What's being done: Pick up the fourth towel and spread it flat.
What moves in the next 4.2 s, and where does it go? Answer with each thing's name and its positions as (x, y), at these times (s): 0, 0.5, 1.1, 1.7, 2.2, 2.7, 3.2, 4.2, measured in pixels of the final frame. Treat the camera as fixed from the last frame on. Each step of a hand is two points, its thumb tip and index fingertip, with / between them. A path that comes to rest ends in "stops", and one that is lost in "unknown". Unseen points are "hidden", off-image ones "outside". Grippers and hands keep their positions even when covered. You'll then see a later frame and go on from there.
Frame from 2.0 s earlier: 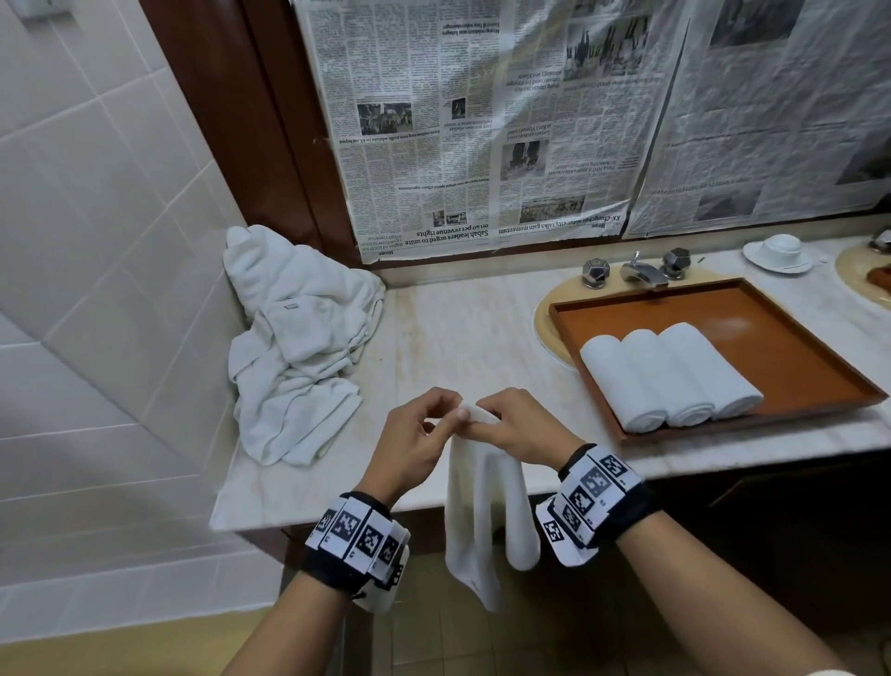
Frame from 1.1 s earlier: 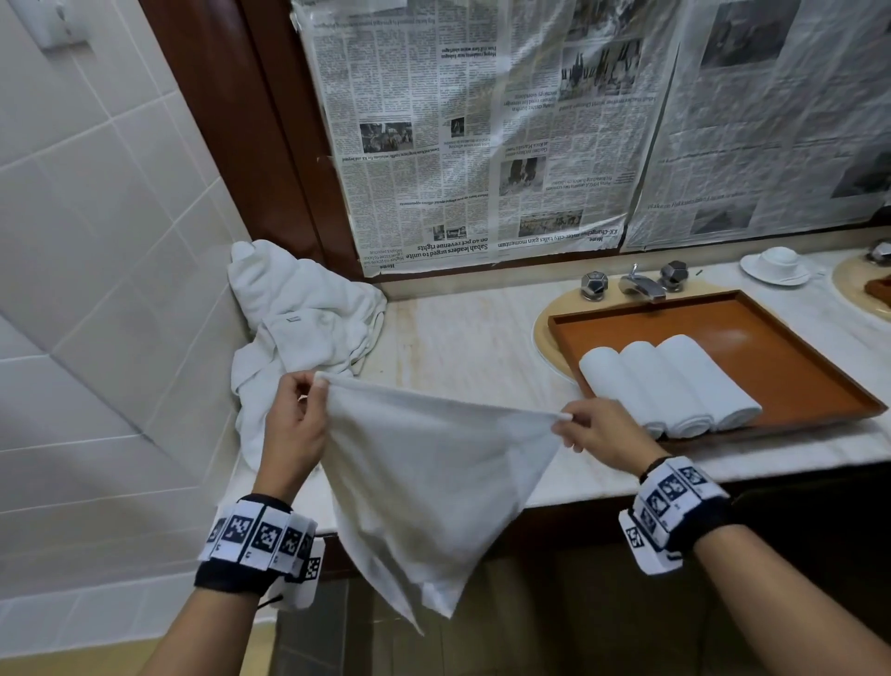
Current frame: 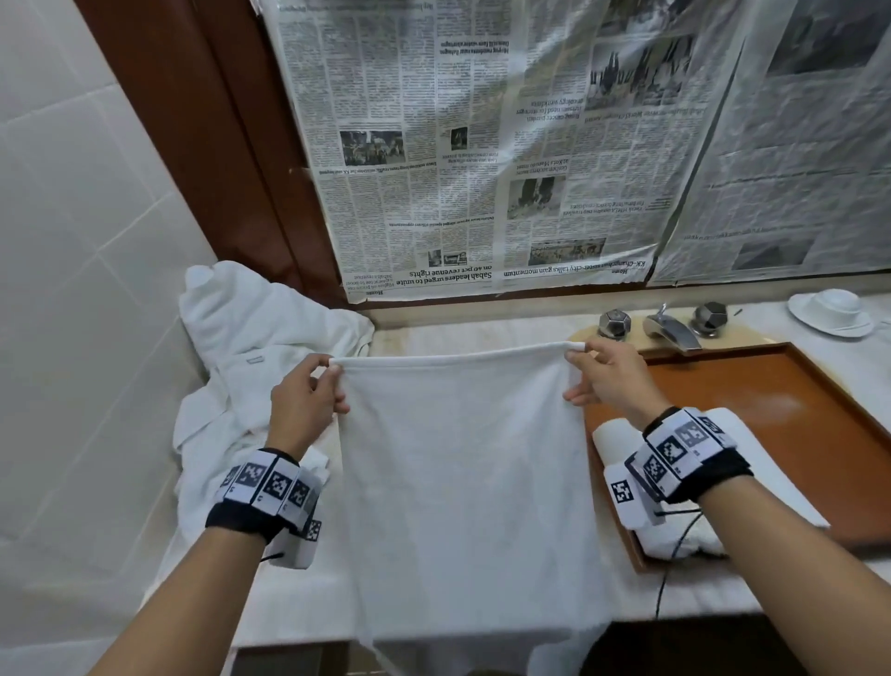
white hand towel: (468, 502) (465, 439) (459, 420) (457, 432) (456, 456) (459, 465) (454, 470) (462, 463)
left hand: (334, 363)/(339, 370) (375, 336)/(380, 343) (404, 347)/(397, 342) (432, 406)/(426, 389) (412, 475)/(404, 453) (387, 534)/(377, 501) (356, 574)/(349, 534) (407, 558)/(392, 517)
right hand: (571, 353)/(570, 355) (530, 331)/(532, 335) (494, 346)/(506, 334) (466, 403)/(473, 387) (491, 458)/(497, 433) (524, 509)/(534, 478) (502, 549)/(518, 509) (529, 529)/(542, 493)

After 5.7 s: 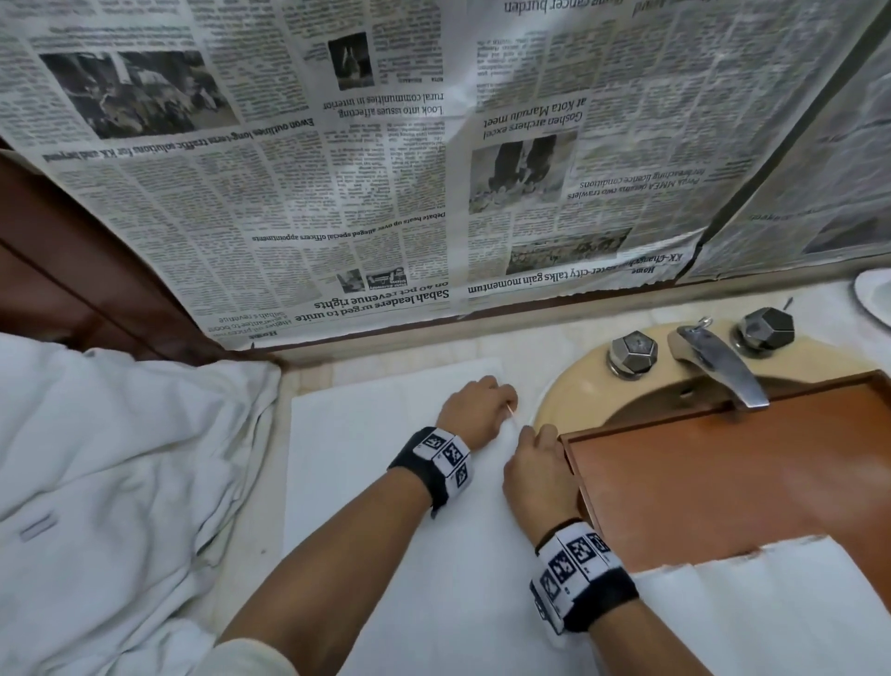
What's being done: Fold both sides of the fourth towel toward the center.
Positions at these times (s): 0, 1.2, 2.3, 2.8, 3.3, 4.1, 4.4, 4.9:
white hand towel: (418, 537) (342, 584) (347, 585) (353, 607) (365, 601) (402, 614) (404, 638) outside
left hand: (503, 408)/(511, 408) (273, 451)/(295, 443) (318, 503)/(328, 458) (329, 535)/(335, 489) (313, 531)/(313, 487) (351, 546)/(365, 512) (362, 561)/(371, 551) (341, 611)/(349, 560)
right hand: (519, 466)/(524, 448) (288, 543)/(287, 543) (339, 522)/(346, 477) (348, 552)/(352, 501) (398, 553)/(407, 496) (412, 577)/(421, 559) (421, 627)/(435, 619) outside

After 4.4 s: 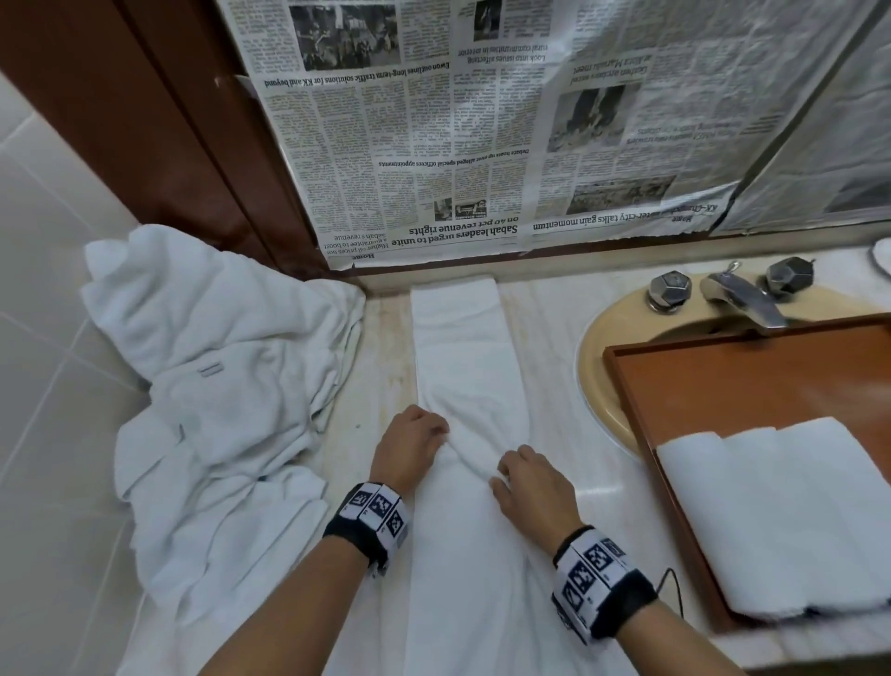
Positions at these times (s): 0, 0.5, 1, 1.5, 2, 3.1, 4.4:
white hand towel: (476, 488) (457, 501) (447, 503) (448, 499) (450, 477) (473, 462) (486, 480)
left hand: (441, 433)/(447, 429) (430, 457)/(438, 419) (395, 458)/(411, 454) (392, 461)/(395, 446) (419, 424)/(416, 392) (447, 440)/(424, 406) (438, 446)/(442, 411)
right hand: (493, 473)/(502, 474) (428, 518)/(443, 509) (396, 545)/(399, 530) (413, 540)/(410, 530) (478, 425)/(480, 390) (509, 421)/(499, 392) (529, 439)/(528, 424)

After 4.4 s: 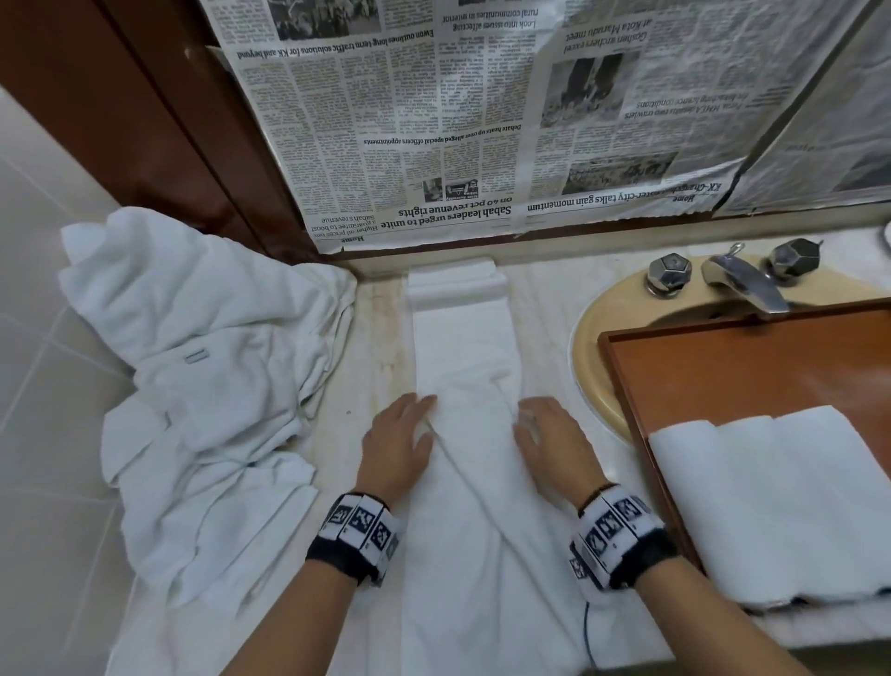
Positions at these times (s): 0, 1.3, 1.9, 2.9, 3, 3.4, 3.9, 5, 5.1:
white hand towel: (476, 467) (458, 490) (468, 488) (467, 463) (465, 462) (465, 464) (476, 440) stops
left hand: (428, 432)/(432, 397) (399, 468)/(417, 466) (409, 482)/(420, 467) (441, 390)/(441, 360) (423, 388)/(419, 359) (438, 455)/(432, 418) (445, 394)/(435, 364) (461, 495)/(458, 451) (468, 510)/(465, 464)
right hand: (519, 426)/(519, 411) (377, 615)/(394, 612) (521, 484)/(528, 446) (481, 390)/(483, 359) (510, 381)/(518, 351) (487, 476)/(494, 441) (495, 394)/(499, 363) (490, 512)/(490, 474) (483, 521)/(484, 487)

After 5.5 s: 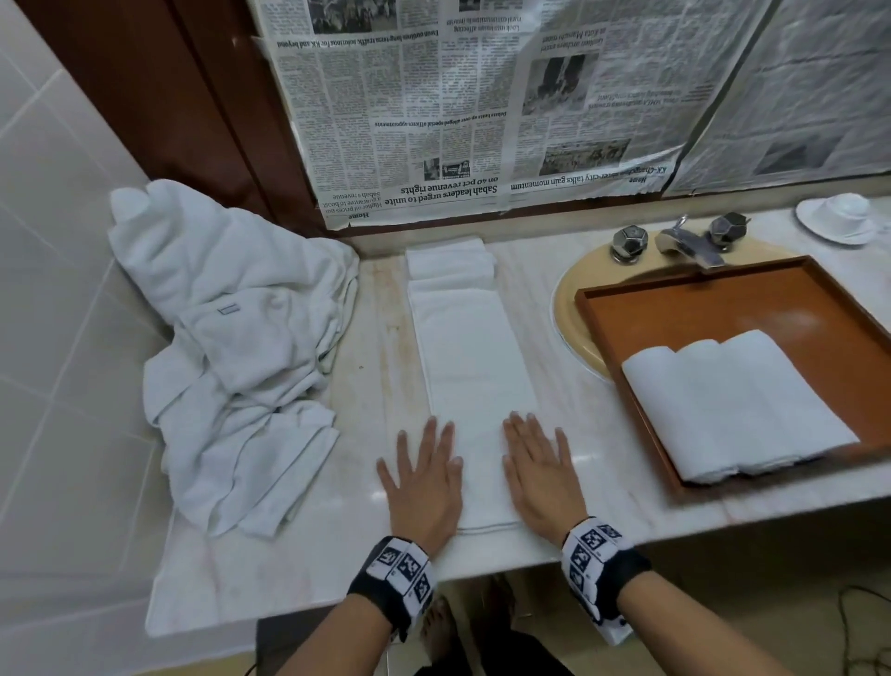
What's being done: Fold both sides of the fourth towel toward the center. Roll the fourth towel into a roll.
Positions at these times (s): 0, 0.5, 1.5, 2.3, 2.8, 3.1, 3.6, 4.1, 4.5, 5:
left hand: (455, 456)/(445, 420) (452, 483)/(443, 445) (468, 507)/(467, 503) (490, 502)/(479, 478) (472, 486)/(472, 481) (456, 467)/(441, 474) (492, 494)/(478, 467) (474, 475)/(461, 472) (458, 460)/(444, 477) (488, 484)/(471, 458)
right hand: (511, 456)/(509, 422) (545, 476)/(540, 436) (540, 486)/(540, 481) (556, 521)/(544, 501) (533, 472)/(530, 469) (539, 455)/(535, 447) (544, 506)/(537, 478) (541, 461)/(537, 453) (536, 457)/(533, 449) (536, 470)/(535, 458)

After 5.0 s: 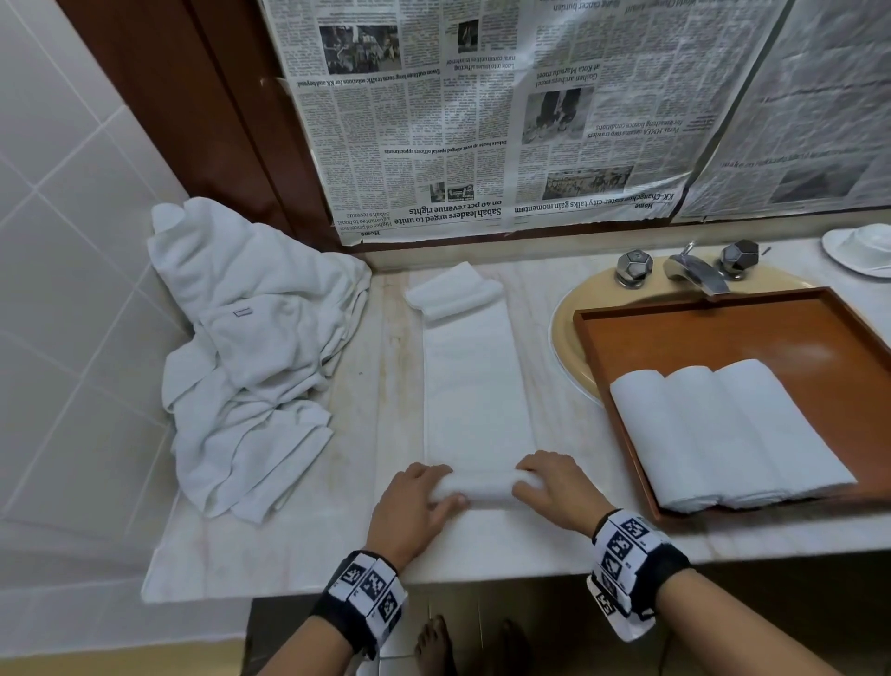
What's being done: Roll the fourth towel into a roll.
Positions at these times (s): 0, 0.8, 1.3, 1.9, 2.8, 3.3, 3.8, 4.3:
white hand towel: (473, 390) (467, 401) (463, 396) (459, 401) (468, 415) (473, 416) (475, 424) (475, 427)
left hand: (463, 493)/(451, 466) (461, 524)/(451, 485) (452, 482)/(438, 477) (453, 475)/(438, 461) (465, 490)/(449, 456) (463, 468)/(447, 457) (470, 499)/(462, 458) (472, 509)/(459, 453)
right hand: (513, 483)/(515, 472) (509, 493)/(511, 480) (494, 502)/(496, 465) (503, 466)/(500, 456) (486, 496)/(493, 465) (485, 491)/(495, 454) (506, 466)/(502, 452) (491, 494)/(498, 472)

